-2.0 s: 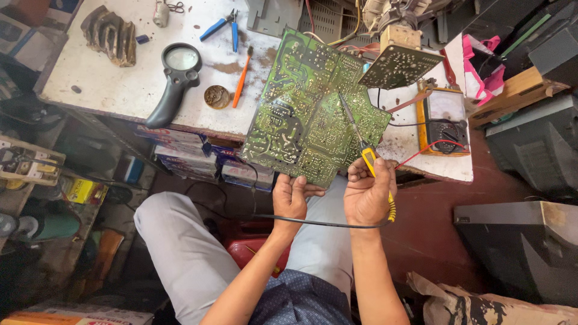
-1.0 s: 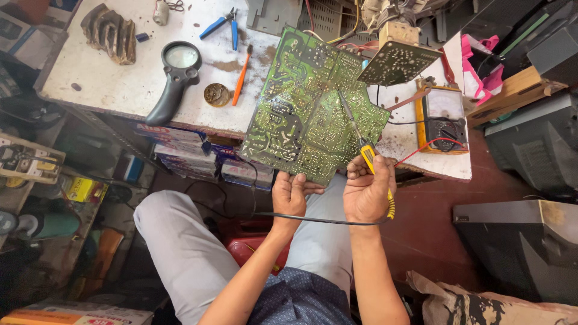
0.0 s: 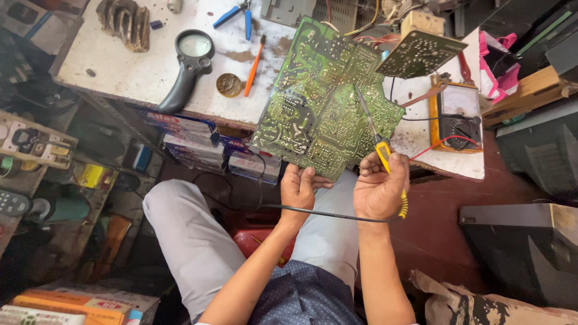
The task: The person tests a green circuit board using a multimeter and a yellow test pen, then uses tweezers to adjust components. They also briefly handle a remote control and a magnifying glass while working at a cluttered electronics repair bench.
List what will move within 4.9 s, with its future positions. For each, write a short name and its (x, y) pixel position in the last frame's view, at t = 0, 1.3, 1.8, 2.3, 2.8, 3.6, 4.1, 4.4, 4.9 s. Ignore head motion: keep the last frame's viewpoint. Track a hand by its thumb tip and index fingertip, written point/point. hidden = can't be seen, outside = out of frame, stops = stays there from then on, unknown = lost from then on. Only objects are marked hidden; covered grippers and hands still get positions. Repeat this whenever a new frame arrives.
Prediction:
yellow soldering iron: (383, 153) (377, 157) (212, 138) (40, 23) (316, 148) (381, 145) stops
right hand: (398, 156)/(389, 154) (390, 160)/(386, 153) (204, 159)/(200, 144) (31, 74)/(20, 20) (315, 139)/(313, 127) (389, 143)/(386, 137) (387, 145)/(386, 137) stops

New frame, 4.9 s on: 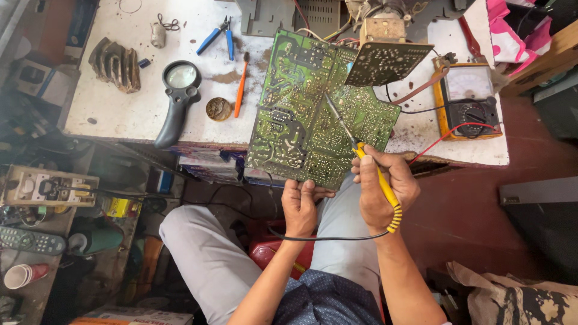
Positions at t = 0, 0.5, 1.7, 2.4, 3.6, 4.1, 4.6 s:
large green circuit board: (319, 111) (319, 111) (315, 112) (313, 113) (309, 110) (313, 121) (313, 123)
yellow soldering iron: (365, 157) (363, 157) (427, 188) (137, 129) (105, 100) stops
red multimeter probe with lead: (428, 148) (428, 148) (428, 148) (428, 148) (428, 148) (428, 148) (399, 180)
left hand: (309, 180)/(312, 177) (308, 180)/(312, 176) (307, 181)/(310, 178) (304, 183)/(307, 180) (299, 184)/(302, 178) stops
right hand: (367, 158)/(368, 149) (365, 157)/(366, 149) (440, 193)/(426, 192) (99, 170)/(88, 136) (71, 186)/(47, 161) (411, 195)/(417, 183) (379, 183)/(378, 186)

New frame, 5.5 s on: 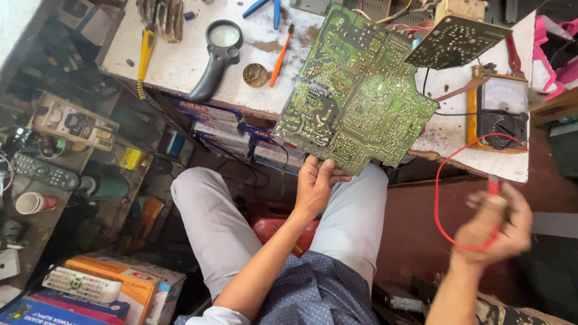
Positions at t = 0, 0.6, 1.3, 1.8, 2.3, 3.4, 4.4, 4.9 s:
red multimeter probe with lead: (493, 194) (362, 117) (361, 110) (359, 105) (365, 116) (367, 109) (384, 110) (484, 194)
right hand: (497, 196)/(499, 185) (357, 117)/(363, 112) (354, 107)/(361, 105) (352, 105)/(358, 103) (357, 113)/(365, 112) (358, 105)/(364, 103) (369, 107)/(378, 106) (485, 183)/(488, 183)

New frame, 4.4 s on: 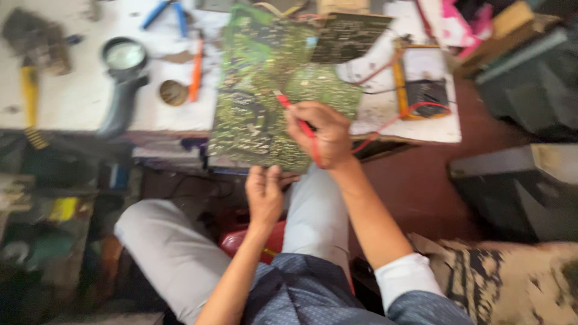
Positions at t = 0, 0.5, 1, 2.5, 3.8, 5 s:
large green circuit board: (278, 92) (272, 96) (277, 126) (263, 111) (264, 127) (264, 127)
red multimeter probe with lead: (298, 117) (424, 169) (376, 192) (375, 166) (373, 156) (373, 156)
wooden tool drawer: hidden hidden hidden hidden (178, 158) (192, 162)
left hand: (275, 167)/(277, 168) (265, 171)/(274, 170) (221, 188)/(230, 184) (264, 187)/(262, 170) (226, 222)/(226, 206) (200, 199)/(201, 195)
right hand: (287, 114)/(295, 111) (417, 160)/(420, 159) (370, 190)/(368, 191) (332, 150)/(331, 149) (192, 159)/(188, 144) (216, 178)/(211, 168)

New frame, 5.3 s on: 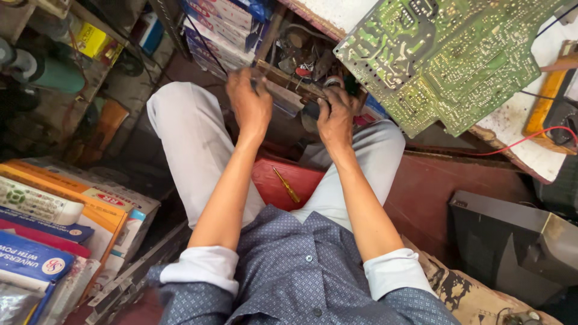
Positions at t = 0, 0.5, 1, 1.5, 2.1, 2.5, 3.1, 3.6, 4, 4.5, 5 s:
wooden tool drawer: (305, 61) (314, 65) (320, 80) (321, 78) (319, 92) (315, 101) (306, 111) (308, 112) (318, 105) (321, 100) (311, 105)
red-handled pliers: hidden hidden (345, 109) (345, 109) (345, 109) (345, 109) (345, 109) (345, 109) (345, 109) (377, 120) (393, 139)
left hand: (261, 80)/(256, 74) (252, 65)/(230, 44) (274, 105)/(262, 104) (254, 60)/(239, 31) (312, 144)/(318, 133) (295, 147)/(302, 143) (281, 144)/(293, 138) (281, 141)/(296, 135) (291, 134)/(312, 127) (291, 135)/(310, 132) (279, 139)/(296, 133)
right hand: (321, 96)/(322, 83) (330, 106)/(328, 92) (332, 127)/(327, 113) (331, 126)/(328, 114) (326, 148)/(323, 136) (319, 164)/(316, 153) (351, 132)/(348, 126) (330, 139)/(330, 137) (338, 118)/(349, 110) (326, 121)/(350, 104) (373, 127)/(369, 127)

